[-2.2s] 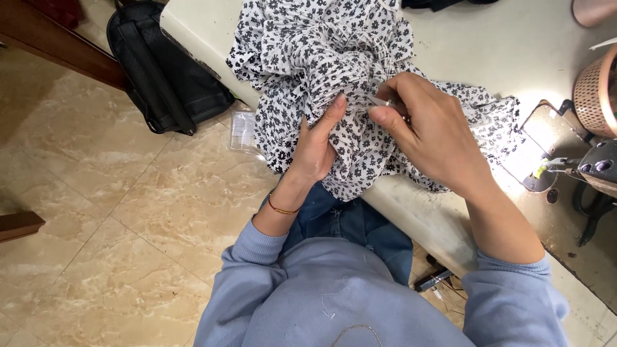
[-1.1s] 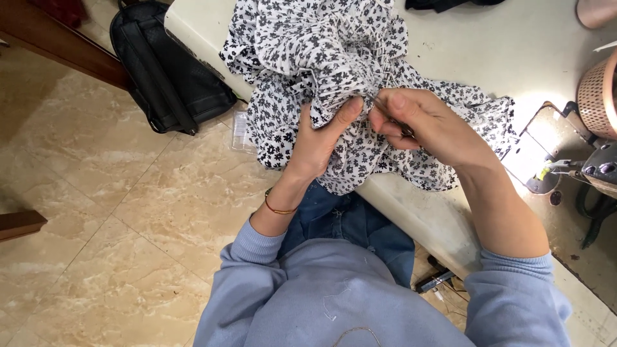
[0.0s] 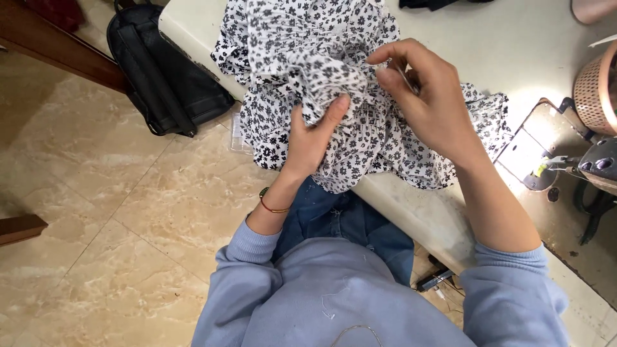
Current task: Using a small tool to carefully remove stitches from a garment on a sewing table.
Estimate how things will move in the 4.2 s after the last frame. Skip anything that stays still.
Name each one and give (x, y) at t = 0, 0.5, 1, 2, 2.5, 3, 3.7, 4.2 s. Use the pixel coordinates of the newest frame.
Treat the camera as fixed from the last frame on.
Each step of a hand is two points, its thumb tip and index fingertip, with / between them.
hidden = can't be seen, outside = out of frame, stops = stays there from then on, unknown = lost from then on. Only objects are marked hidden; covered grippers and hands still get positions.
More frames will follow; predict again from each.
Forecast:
black-and-white floral garment: (331, 83) (329, 82) (292, 70) (266, 78) (333, 83) stops
small metal thread snips: (407, 78) (431, 60) (367, 59) (316, 45) (384, 94) (376, 89) (363, 81) (360, 80)
left hand: (344, 106)/(341, 94) (339, 114)/(298, 104) (325, 111)/(313, 102) (263, 91)/(213, 85) (347, 93)/(336, 81) (341, 94)/(337, 84) (343, 96)/(341, 88) (348, 99)/(345, 81)
right hand: (379, 68)/(371, 61) (429, 54)/(414, 48) (332, 65)/(356, 64) (284, 49)/(275, 50) (365, 70)/(366, 77) (372, 78)/(375, 78) (355, 87)/(372, 100) (361, 86)/(356, 97)

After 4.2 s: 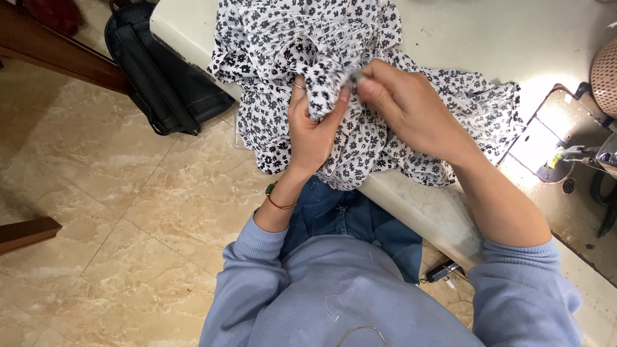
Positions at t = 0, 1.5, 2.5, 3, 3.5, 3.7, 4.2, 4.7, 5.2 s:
small metal thread snips: (361, 79) (408, 81) (410, 75) (369, 100) (364, 87) (364, 88) (380, 123) (364, 85) (395, 75)
left hand: (349, 98)/(345, 80) (328, 104)/(290, 88) (344, 96)/(288, 108) (328, 84)/(296, 94) (337, 93)/(294, 110) (337, 93)/(294, 111) (339, 100)/(301, 90) (339, 104)/(300, 103) (338, 97)/(295, 108)
right hand: (362, 86)/(357, 97) (370, 76)/(370, 85) (380, 64)/(377, 69) (351, 110)/(370, 111) (351, 98)/(366, 105) (350, 96)/(365, 105) (364, 83)/(356, 116) (360, 90)/(359, 113) (354, 86)/(372, 44)

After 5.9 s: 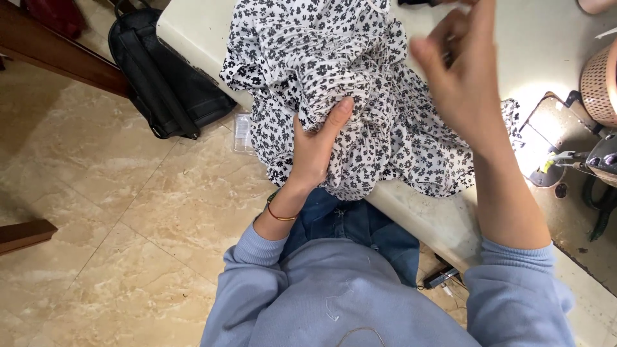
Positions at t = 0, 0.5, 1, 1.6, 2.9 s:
black-and-white floral garment: (339, 92) (338, 92) (339, 92) (340, 93) (358, 95)
small metal thread snips: (451, 46) (371, 100) (367, 103) (393, 123) (383, 101)
left hand: (339, 107)/(325, 97) (346, 108)/(297, 111) (348, 111)/(300, 113) (345, 106)/(300, 110) (342, 82)/(296, 104)
right hand: (410, 39)/outside (361, 109)/(375, 115) (362, 109)/(376, 127) (370, 96)/(372, 135) (357, 94)/(361, 98)

